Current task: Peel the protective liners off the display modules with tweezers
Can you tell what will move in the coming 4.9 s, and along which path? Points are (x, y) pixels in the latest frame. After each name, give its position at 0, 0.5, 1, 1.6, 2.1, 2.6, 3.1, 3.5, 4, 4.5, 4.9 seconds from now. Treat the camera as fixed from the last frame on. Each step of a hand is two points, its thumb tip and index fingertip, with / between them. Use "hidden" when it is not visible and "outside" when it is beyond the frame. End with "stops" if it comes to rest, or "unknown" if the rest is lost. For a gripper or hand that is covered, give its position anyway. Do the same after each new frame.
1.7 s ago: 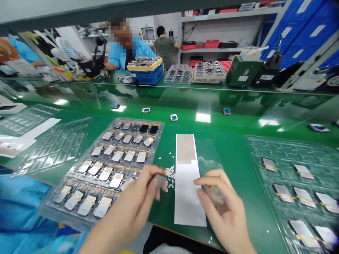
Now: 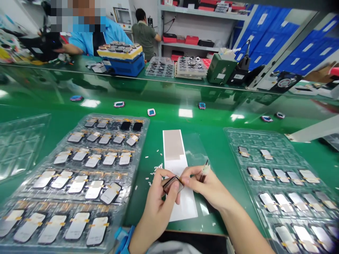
black tweezers with taped grip: (204, 171) (202, 178) (202, 182) (211, 155) (201, 150) (202, 150) (231, 178) (230, 181) (229, 183) (231, 179) (230, 182)
small display module with gold flex cable: (173, 185) (174, 185) (174, 185) (176, 182) (179, 176) (180, 177) (182, 176) (182, 178) (182, 178) (177, 181) (109, 132)
left hand: (176, 179)/(173, 183) (176, 181)/(175, 182) (176, 181)/(174, 181) (178, 181)/(179, 181) (182, 178)/(187, 175) (181, 178)/(187, 172) (183, 171)/(181, 172) (179, 170)/(181, 171) (179, 170)/(181, 172) (185, 175)/(177, 180) (110, 127)/(108, 130)
right hand: (179, 180)/(181, 188) (178, 178)/(180, 185) (177, 179)/(181, 186) (203, 152)/(193, 162) (188, 150)/(190, 152) (192, 148)/(194, 150) (211, 173)/(217, 175) (209, 175)/(216, 178) (208, 176)/(215, 179) (212, 175)/(219, 175) (210, 176)/(219, 178)

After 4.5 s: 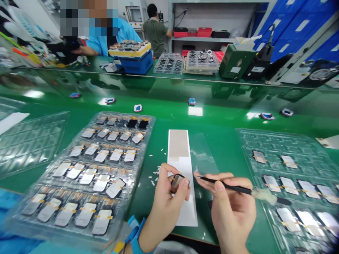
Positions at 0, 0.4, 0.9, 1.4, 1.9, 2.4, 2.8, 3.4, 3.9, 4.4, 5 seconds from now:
black tweezers with taped grip: (241, 190) (240, 193) (234, 190) (240, 192) (238, 191) (238, 191) (237, 191) (238, 194) (190, 225) (196, 197) (210, 177)
small display module with gold flex cable: (179, 183) (113, 130) hidden hidden hidden hidden hidden (123, 122) stops
small display module with gold flex cable: (132, 123) (132, 123) (132, 123) (132, 123) (121, 123) (123, 123) (124, 123) (152, 198) (173, 192) (169, 181) (175, 190)
left hand: (187, 179)/(179, 183) (115, 125)/(113, 128) (127, 116)/(124, 118) (134, 118)/(130, 116) (124, 123)/(122, 118) (125, 124)/(124, 119) (128, 122)/(126, 120) (157, 191)/(160, 195) (179, 191)/(185, 193) (173, 181)/(176, 181) (179, 184)/(178, 187)
right hand: (218, 182)/(226, 183) (216, 182)/(226, 186) (213, 182)/(221, 186) (213, 181)/(222, 185) (214, 181)/(222, 184) (214, 180)/(220, 184) (214, 181)/(220, 184) (212, 188)/(207, 192) (191, 192)/(183, 186) (193, 175)/(189, 181) (184, 178)/(184, 185)

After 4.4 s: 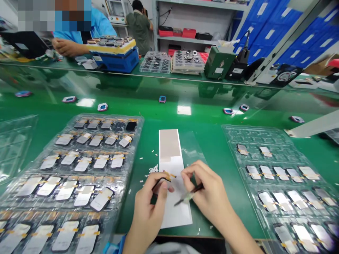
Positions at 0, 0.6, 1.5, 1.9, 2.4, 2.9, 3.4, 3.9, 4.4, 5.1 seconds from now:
black tweezers with taped grip: (189, 195) (201, 174) (202, 180) (202, 178) (199, 147) (192, 148) (191, 149) (212, 156) (196, 157) (199, 156)
small display module with gold flex cable: (162, 183) (168, 192) (171, 186) (172, 188) (169, 178) (172, 177) (172, 177) (171, 175) (167, 172) (169, 173)
long white sheet of beige adhesive patches: (173, 173) (173, 173) (173, 173) (173, 173) (173, 173) (173, 173) (173, 173) (173, 175) (175, 186) (176, 186)
left hand: (166, 182)/(168, 181) (171, 185)/(170, 188) (172, 183)/(173, 186) (176, 183)/(173, 186) (171, 180)/(174, 180) (173, 178)/(178, 167) (173, 178)/(178, 168) (173, 177)/(178, 173) (168, 173)/(172, 172) (170, 175)/(174, 174)
right hand: (184, 174)/(181, 180) (176, 178)/(177, 185) (177, 182)/(180, 190) (177, 181)/(177, 189) (186, 146)/(184, 155) (174, 151)/(180, 153) (173, 152)/(179, 153) (190, 155)/(197, 156) (181, 161)/(187, 161) (183, 158)/(190, 158)

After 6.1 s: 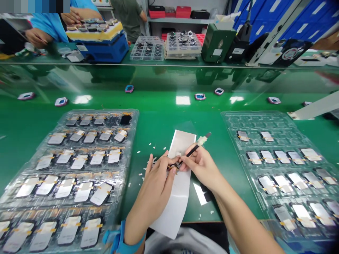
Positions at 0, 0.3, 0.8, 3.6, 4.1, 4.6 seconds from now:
black tweezers with taped grip: (194, 149) (204, 145) (200, 151) outside outside (332, 231)
small display module with gold flex cable: (172, 167) (165, 165) (170, 165) (165, 161) (162, 186) (119, 211)
partly filled clear tray of modules: (280, 169) (280, 169) (280, 169) (271, 167) (265, 157) (260, 146)
left hand: (174, 168)/(178, 167) (167, 165)/(171, 166) (171, 164)/(176, 164) (172, 162)/(167, 159) (163, 183)/(163, 186) (135, 204)/(130, 202)
right hand: (177, 156)/(186, 154) (186, 151)/(194, 150) (183, 154)/(188, 154) outside/(325, 223) unknown

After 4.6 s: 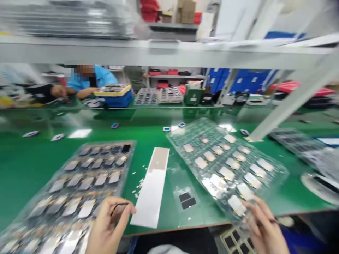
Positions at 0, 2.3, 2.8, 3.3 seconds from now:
black tweezers with taped grip: (268, 220) (163, 127) (183, 127) (182, 127)
small display module with gold flex cable: (119, 210) hidden (151, 134) hidden
partly filled clear tray of modules: (225, 164) hidden (135, 124) (134, 125)
small pink watch case with blue film: hidden (157, 128) (179, 128) (180, 127)
right hand: (251, 204)/(249, 197) (159, 129)/(159, 125) (180, 128)/(179, 125) (179, 127)/(178, 124)

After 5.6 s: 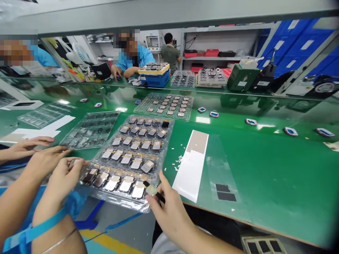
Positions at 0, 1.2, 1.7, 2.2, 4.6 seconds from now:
black tweezers with taped grip: (154, 191) hidden hidden (321, 195) (249, 179)
small display module with gold flex cable: hidden (255, 217) (286, 227) (199, 175) (230, 177)
small display module with gold flex cable: (165, 124) outside outside (321, 145) (243, 156)
full clear tray of modules: (130, 157) outside outside (336, 190) (336, 190)

